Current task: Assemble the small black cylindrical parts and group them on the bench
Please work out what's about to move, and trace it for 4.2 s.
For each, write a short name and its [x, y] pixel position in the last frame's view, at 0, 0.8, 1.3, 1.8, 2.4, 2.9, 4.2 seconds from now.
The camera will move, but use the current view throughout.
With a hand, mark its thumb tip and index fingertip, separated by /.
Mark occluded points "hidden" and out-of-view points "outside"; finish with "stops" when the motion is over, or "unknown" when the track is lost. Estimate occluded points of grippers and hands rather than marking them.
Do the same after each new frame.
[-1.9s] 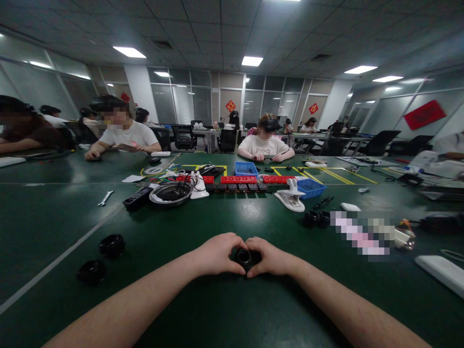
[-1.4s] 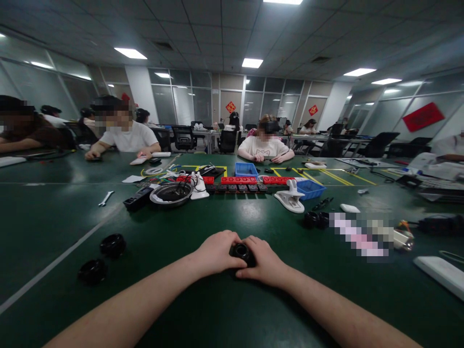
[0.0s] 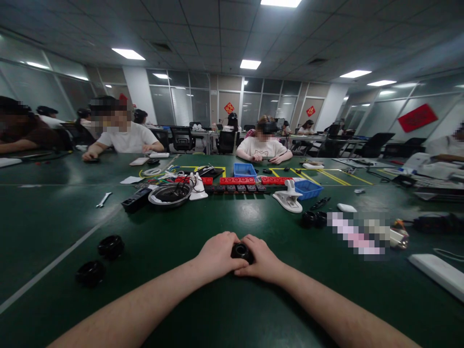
left hand: [247, 263]/[238, 247] [249, 275]/[244, 253] [246, 266]/[239, 248] [243, 273]/[244, 254] [247, 273]/[241, 252] [243, 267]/[240, 250] [246, 262]/[237, 248]
right hand: [236, 276]/[239, 249] [245, 278]/[246, 257] [237, 277]/[238, 250] [246, 278]/[236, 257] [241, 278]/[246, 258] [240, 278]/[236, 252] [234, 268]/[244, 254]

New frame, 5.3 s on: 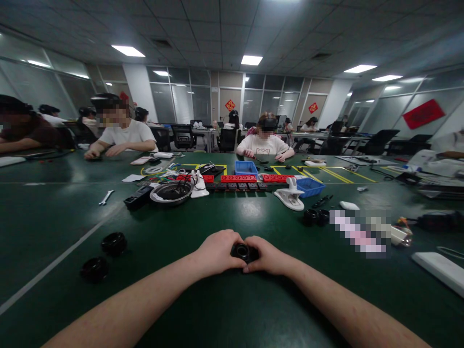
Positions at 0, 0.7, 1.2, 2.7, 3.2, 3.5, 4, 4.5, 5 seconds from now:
right hand: [244, 274]/[244, 255] [246, 277]/[238, 256] [245, 276]/[237, 257] [247, 271]/[239, 255] [246, 273]/[243, 256] [235, 264]/[247, 253] [246, 277]/[240, 258] [246, 278]/[240, 259] [235, 270]/[244, 251]

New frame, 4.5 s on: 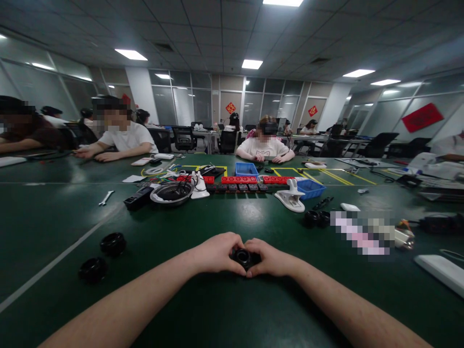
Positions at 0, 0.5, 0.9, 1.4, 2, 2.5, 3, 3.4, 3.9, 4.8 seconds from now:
left hand: [246, 276]/[243, 255] [248, 264]/[239, 248] [243, 272]/[242, 252] [245, 271]/[243, 253] [247, 267]/[244, 249] [245, 271]/[246, 252] [248, 273]/[243, 251] [249, 263]/[240, 247] [246, 270]/[243, 251] [249, 267]/[241, 249]
right hand: [247, 280]/[240, 260] [236, 272]/[245, 252] [247, 280]/[238, 257] [246, 278]/[239, 258] [241, 279]/[239, 251] [249, 277]/[239, 257] [247, 277]/[244, 258] [237, 269]/[244, 250] [247, 275]/[240, 257] [239, 276]/[241, 251]

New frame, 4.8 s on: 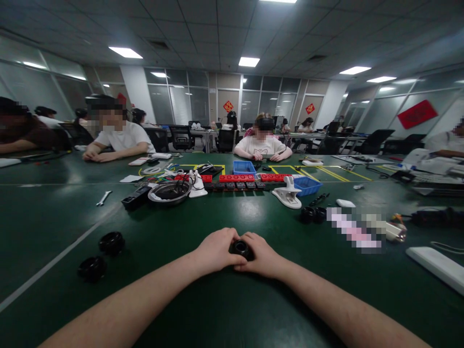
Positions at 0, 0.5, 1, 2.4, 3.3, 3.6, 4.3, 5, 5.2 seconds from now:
right hand: [236, 271]/[238, 247] [246, 270]/[238, 254] [236, 262]/[247, 251] [240, 271]/[246, 252] [245, 270]/[237, 253] [245, 270]/[239, 253] [235, 269]/[245, 252] [247, 271]/[238, 255] [246, 271]/[239, 255]

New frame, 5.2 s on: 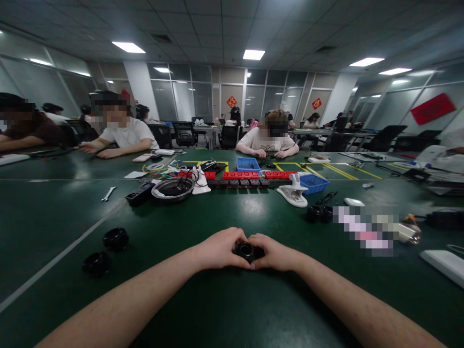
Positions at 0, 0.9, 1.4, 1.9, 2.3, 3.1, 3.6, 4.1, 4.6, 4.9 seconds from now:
left hand: [250, 269]/[246, 248] [248, 262]/[245, 243] [247, 261]/[247, 243] [250, 259]/[244, 242] [248, 258]/[244, 243] [247, 264]/[247, 246] [252, 258]/[242, 244] [249, 265]/[246, 247] [251, 267]/[247, 248] [254, 269]/[245, 247]
right hand: [250, 270]/[243, 254] [245, 270]/[242, 247] [246, 269]/[242, 250] [245, 268]/[250, 250] [241, 270]/[241, 244] [250, 269]/[244, 255] [241, 263]/[248, 248] [251, 273]/[242, 253] [251, 273]/[242, 254] [247, 273]/[249, 252]

